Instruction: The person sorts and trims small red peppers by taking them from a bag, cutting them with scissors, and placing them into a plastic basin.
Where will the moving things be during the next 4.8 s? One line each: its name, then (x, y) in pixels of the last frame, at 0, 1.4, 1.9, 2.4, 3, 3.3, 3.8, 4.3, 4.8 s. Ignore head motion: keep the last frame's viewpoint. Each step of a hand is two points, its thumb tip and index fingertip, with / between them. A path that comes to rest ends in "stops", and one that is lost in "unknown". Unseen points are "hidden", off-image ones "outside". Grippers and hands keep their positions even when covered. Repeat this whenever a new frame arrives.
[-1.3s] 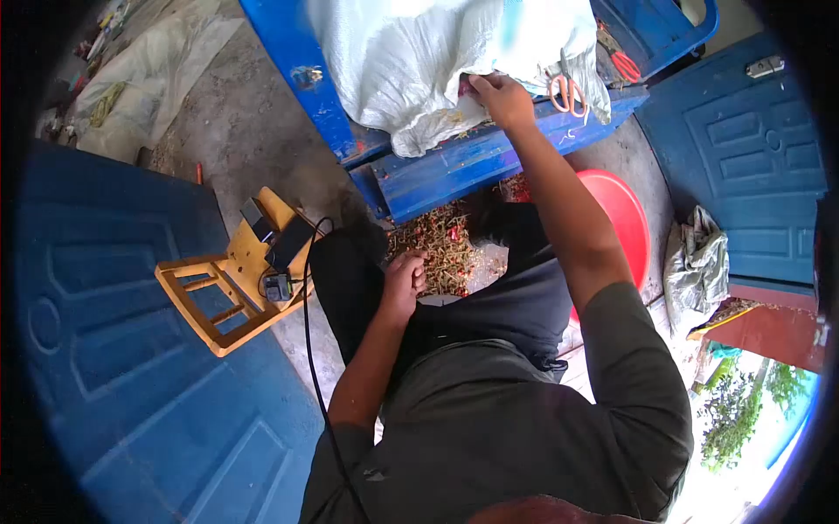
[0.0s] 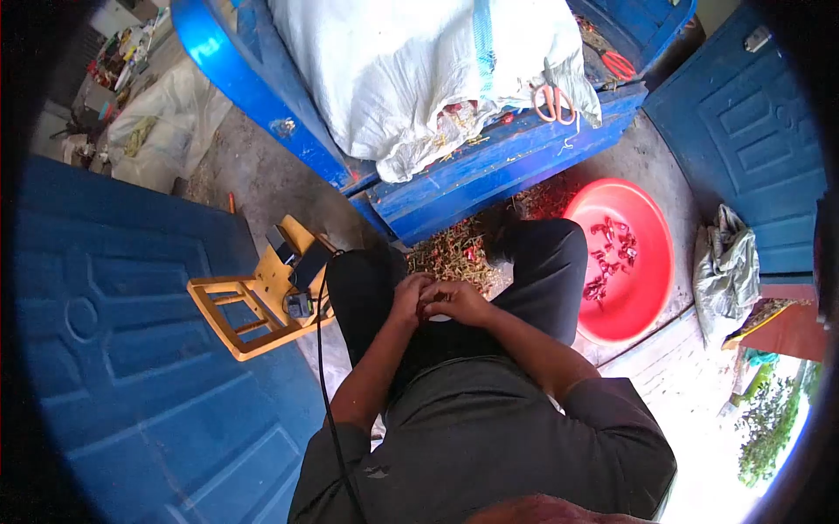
small red pepper: (425, 301) (459, 279) (427, 291) (501, 244) hidden hidden hidden hidden hidden
small red pepper: hidden hidden hidden hidden hidden (449, 107) (460, 268) (429, 303) (433, 285)
left hand: (425, 277)/(432, 274) (456, 275)/(454, 278) (427, 282)/(429, 283) (441, 283)/(445, 281) (426, 284)/(432, 282) (423, 284)/(428, 282) (435, 283)/(439, 281) (425, 283)/(434, 283) (429, 278)/(438, 285)
right hand: (430, 308)/(425, 301) (471, 260)/(464, 262) (482, 261)/(488, 248) (523, 242)/(523, 236) (461, 114)/(478, 110) (450, 115)/(467, 111) (474, 271)/(469, 263) (433, 308)/(429, 300) (433, 287)/(441, 280)

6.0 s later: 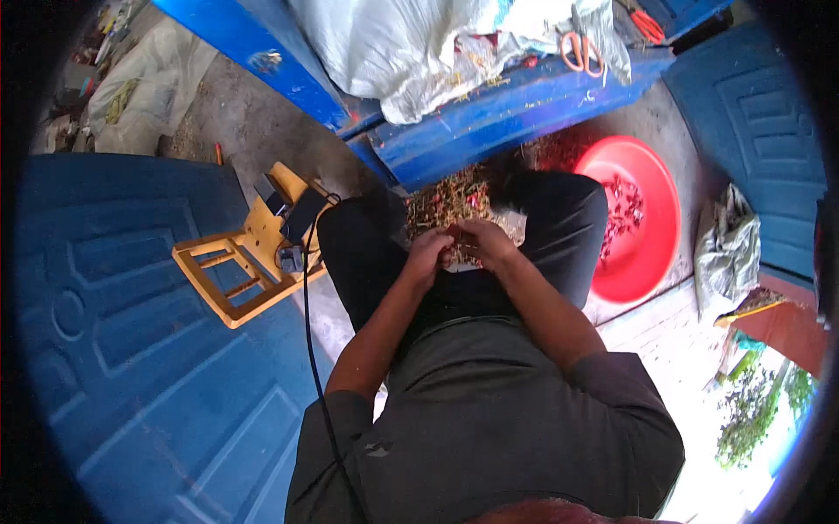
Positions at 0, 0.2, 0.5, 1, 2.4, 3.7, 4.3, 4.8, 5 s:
broad red pepper: hidden hidden hidden hidden hidden (525, 39) (437, 258) (441, 249) (446, 244)
long red pepper: hidden hidden hidden hidden (484, 47) (485, 70) stops
left hand: (449, 235)/(454, 232) (456, 234)/(458, 234) (443, 237)/(449, 233) (439, 235)/(447, 230) (432, 234)/(436, 232) (438, 235)/(442, 233) stops
right hand: (462, 221)/(455, 227) (470, 215)/(460, 221) (502, 195)/(497, 198) (450, 238)/(446, 228) (492, 46)/(495, 43) (514, 40)/(521, 27) (443, 263)/(436, 251) (441, 250)/(446, 238) (447, 240)/(454, 233)

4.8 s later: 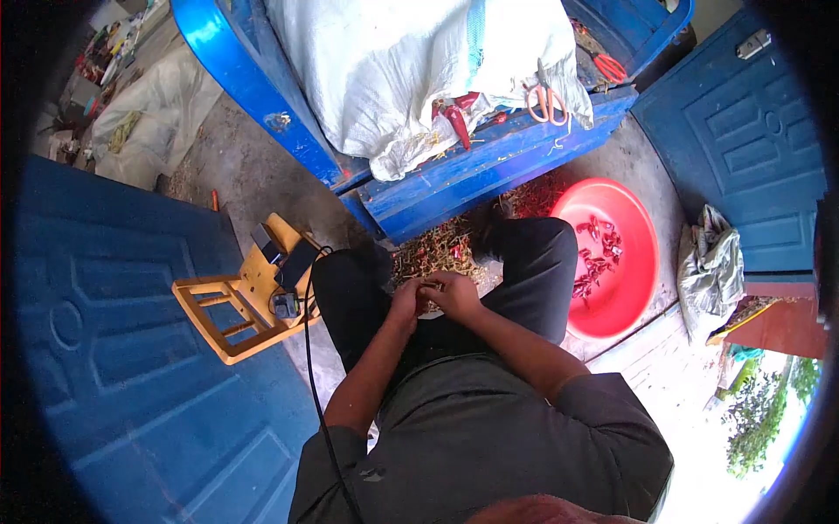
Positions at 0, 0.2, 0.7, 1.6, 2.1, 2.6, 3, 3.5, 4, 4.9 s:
broad red pepper: (425, 293) (429, 289) (428, 283) (454, 260) (460, 256) (464, 261) (452, 263) (456, 259) (431, 268) (581, 221)
left hand: (419, 279)/(426, 282) (422, 280)/(429, 283) (424, 282)/(429, 279) (451, 263)/(452, 262) (458, 262)/(458, 258) (461, 265)/(459, 264) (448, 267)/(452, 263) (453, 266)/(458, 264) (426, 272)/(428, 268) (430, 278)/(433, 274)
right hand: (425, 294)/(430, 283) (430, 285)/(436, 279) (437, 271)/(435, 276) (464, 249)/(460, 260) (472, 245)/(471, 253) (475, 249)/(470, 254) (461, 249)/(456, 258) (464, 248)/(468, 259) (458, 272)/(463, 255) (575, 217)/(582, 205)

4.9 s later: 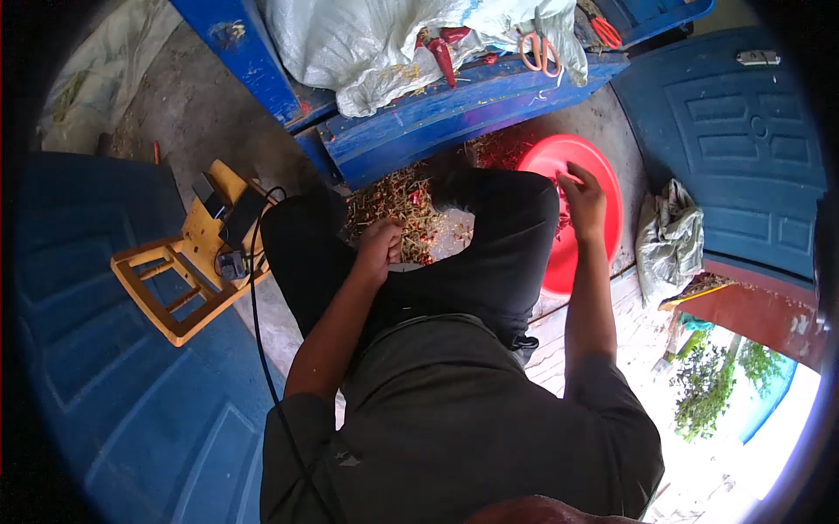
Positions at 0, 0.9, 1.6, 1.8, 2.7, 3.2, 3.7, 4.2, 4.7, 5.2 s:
long red pepper: (443, 59) (445, 180) (383, 268) (384, 248) (393, 234) (391, 244) (415, 221) (416, 223) (422, 216) (393, 227)
left hand: (397, 231)/(401, 225) (388, 234)/(391, 229) (379, 230)/(393, 234) (378, 224)/(395, 229) (391, 225)/(399, 230) (389, 228)/(396, 234) (412, 211)/(418, 218) (416, 215)/(422, 220) (417, 214)/(423, 219) (390, 226)/(397, 230)
right hand: (564, 175)/(571, 164) (448, 160)/(443, 152) (384, 258)/(381, 244) (387, 241)/(390, 227) (407, 215)/(401, 222) (400, 218)/(403, 229) (423, 199)/(421, 208) (427, 202)/(425, 210) (434, 199)/(432, 205) (420, 219)/(418, 207)

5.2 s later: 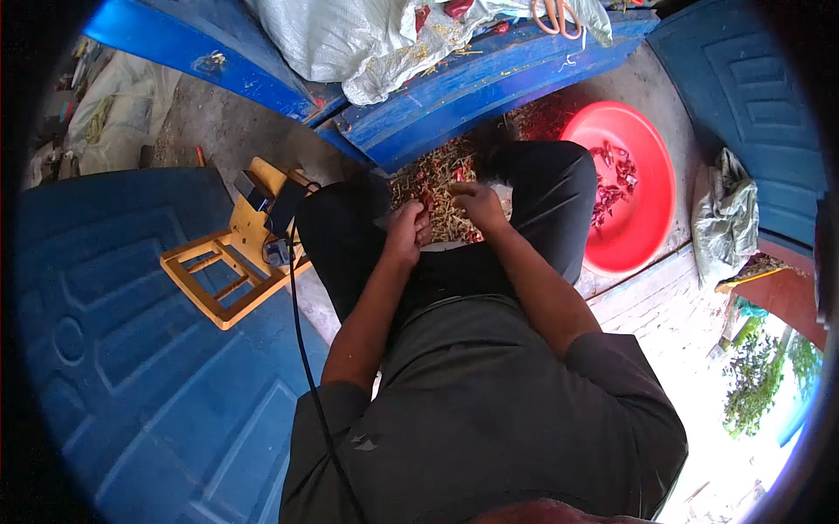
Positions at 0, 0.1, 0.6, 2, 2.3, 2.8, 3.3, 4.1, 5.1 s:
pink-handled scissors: (554, 12) (554, 12) (554, 12) (554, 12) (554, 12) (554, 12) (554, 12) (554, 12) (498, 220)
long red pepper: (423, 207) (420, 209) (582, 159) hidden hidden hidden hidden hidden hidden
stubby red pepper: (458, 8) (458, 8) (458, 8) (481, 71) (441, 220) (424, 222) (430, 218) (431, 212) (428, 210)
right hand: (452, 198)/(451, 186) (438, 203)/(438, 195) (604, 157)/(605, 152) (466, 84)/(468, 62) (443, 222)/(438, 215) (418, 235)/(419, 222) (433, 214)/(435, 204) (524, 61)/(535, 54) (508, 237)/(508, 222)

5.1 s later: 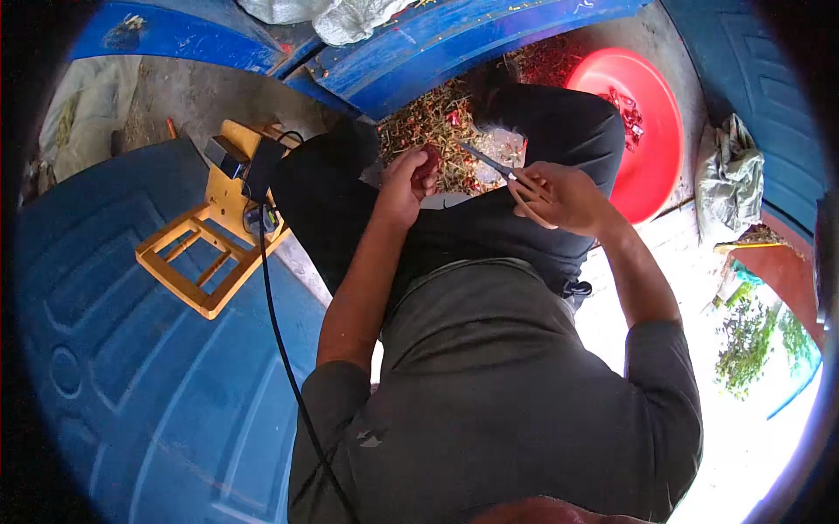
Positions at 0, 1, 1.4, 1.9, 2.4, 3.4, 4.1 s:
pink-handled scissors: (514, 178) (494, 172) (492, 172) (492, 168) (489, 172) (474, 191) (474, 190)
right hand: (525, 199)/(525, 180) (507, 189)/(508, 161) (509, 196)/(504, 160) (515, 181)/(508, 152) (515, 182)/(505, 154) (470, 213)/(477, 198) (478, 220)/(473, 206)

